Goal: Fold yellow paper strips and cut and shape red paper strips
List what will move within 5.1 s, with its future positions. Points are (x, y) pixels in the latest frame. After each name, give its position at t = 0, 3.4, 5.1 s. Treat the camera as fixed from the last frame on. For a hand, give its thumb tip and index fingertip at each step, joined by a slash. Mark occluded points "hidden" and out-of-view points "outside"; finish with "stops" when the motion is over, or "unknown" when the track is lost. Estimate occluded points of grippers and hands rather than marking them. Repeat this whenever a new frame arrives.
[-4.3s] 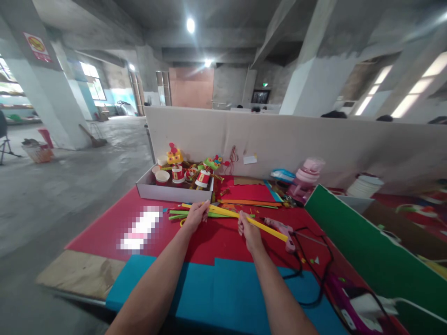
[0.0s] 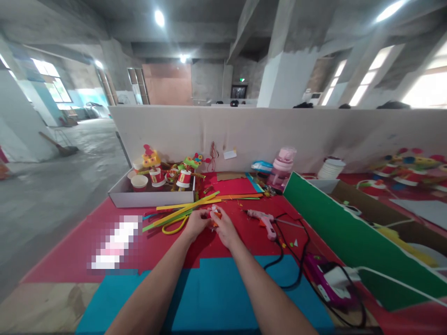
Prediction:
handful of small paper scraps: (216, 218) (223, 215) (229, 212)
left hand: (214, 220)/(214, 218) (227, 203)/(233, 204) (206, 214)/(217, 212)
right hand: (211, 213)/(212, 206) (221, 208)/(220, 220) (228, 216)/(222, 210)

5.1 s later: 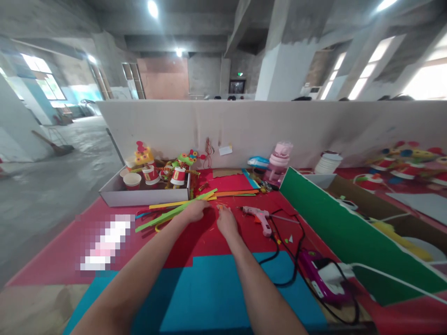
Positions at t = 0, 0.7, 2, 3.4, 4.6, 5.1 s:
handful of small paper scraps: (223, 208) (239, 205) (247, 206) (225, 212) (222, 213) (231, 215)
right hand: (222, 213)/(216, 207) (235, 202)/(229, 198) (245, 202)/(241, 199) (222, 214)/(217, 209) (220, 217)/(214, 211) (228, 211)/(225, 208)

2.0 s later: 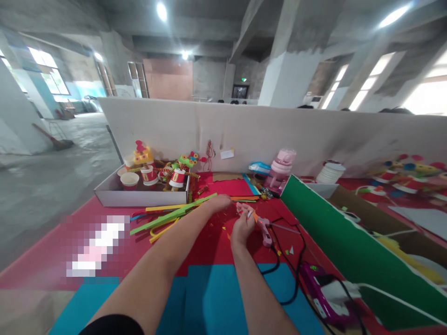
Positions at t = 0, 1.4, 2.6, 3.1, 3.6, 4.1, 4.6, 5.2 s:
handful of small paper scraps: (248, 213) (225, 218) (222, 219) (231, 222) (233, 221) (225, 227) (228, 225) (229, 225)
left hand: (226, 207)/(228, 211) (204, 234)/(208, 220) unknown
right hand: (246, 209)/(242, 205) (222, 220)/(216, 214) (220, 223)/(213, 216) (228, 217)/(225, 214) (228, 217)/(229, 208) (220, 218)/(218, 214) (222, 213)/(224, 216) (223, 215)/(225, 219)

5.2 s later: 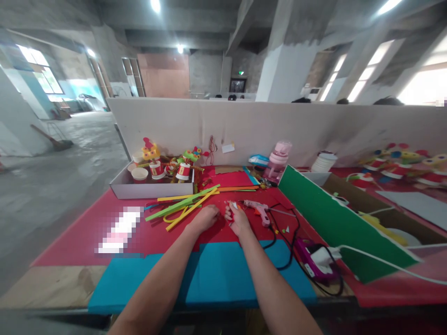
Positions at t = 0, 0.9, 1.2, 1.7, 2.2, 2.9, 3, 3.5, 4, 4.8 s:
long yellow paper strips: (193, 208) (193, 208) (193, 208) (193, 208) (193, 208) (193, 208) (193, 208) (183, 214) (194, 203) (213, 202)
long light green paper strip: (184, 202) (184, 202) (184, 202) (184, 202) (184, 202) (184, 202) (184, 202) (184, 202) (175, 205) (186, 199)
left hand: (215, 215)/(218, 218) (213, 205)/(216, 201) (216, 218)/(218, 219) (211, 214)/(214, 217) (214, 225)/(216, 226) (214, 217)/(216, 219) (215, 212)/(216, 213) (207, 205)/(210, 200) (198, 204)/(199, 200) (213, 208)/(214, 208)
right hand: (228, 201)/(229, 205) outside (210, 237)/(208, 247) (221, 218)/(222, 218) (221, 229)/(220, 227) (217, 212)/(220, 214) (216, 208)/(219, 210) (206, 278)/(207, 278) (226, 199)/(221, 200) (222, 194)/(223, 202)

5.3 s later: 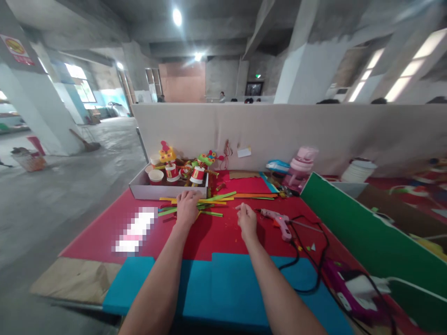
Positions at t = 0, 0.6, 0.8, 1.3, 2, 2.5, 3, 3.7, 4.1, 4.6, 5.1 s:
long yellow paper strips: (201, 201) (188, 199) stops
stack of colored paper with red top sheet: (246, 186) (250, 183) (251, 184) (254, 180) (255, 178) (253, 178) (253, 183) (251, 182) (252, 182) (253, 178) (250, 180)
left hand: (194, 204)/(203, 199) (232, 191)/(233, 193) (239, 190)/(239, 189) (244, 186)/(243, 186) (238, 183)/(238, 185) (238, 183)/(237, 185) (241, 190)/(240, 190) (241, 192)/(238, 189) (242, 191)/(242, 188) (238, 186)/(240, 183) (235, 185)/(238, 184)

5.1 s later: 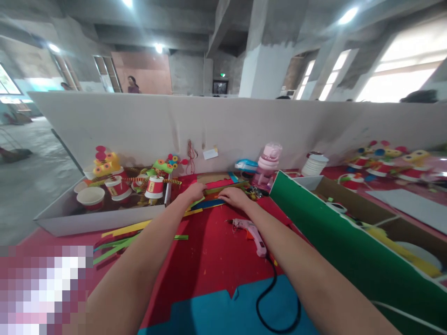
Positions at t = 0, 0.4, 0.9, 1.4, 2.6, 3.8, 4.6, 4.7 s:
blue paper sheet: (210, 204) (210, 204) (207, 202) (208, 201) (226, 192) (215, 198) hidden hidden
left hand: (202, 194)/(207, 192) (210, 198)/(206, 196) (207, 195)/(205, 195) (206, 194)/(205, 195) (207, 195)/(207, 194) (207, 195)/(204, 198) (207, 205)/(206, 201) (205, 205)/(205, 202)
right hand: (218, 197)/(217, 198) (218, 193)/(218, 195) (220, 205)/(218, 201) (221, 200)/(219, 199) (228, 190)/(228, 195) (228, 201)/(225, 200) (234, 194)/(231, 194) (240, 189)/(236, 188)

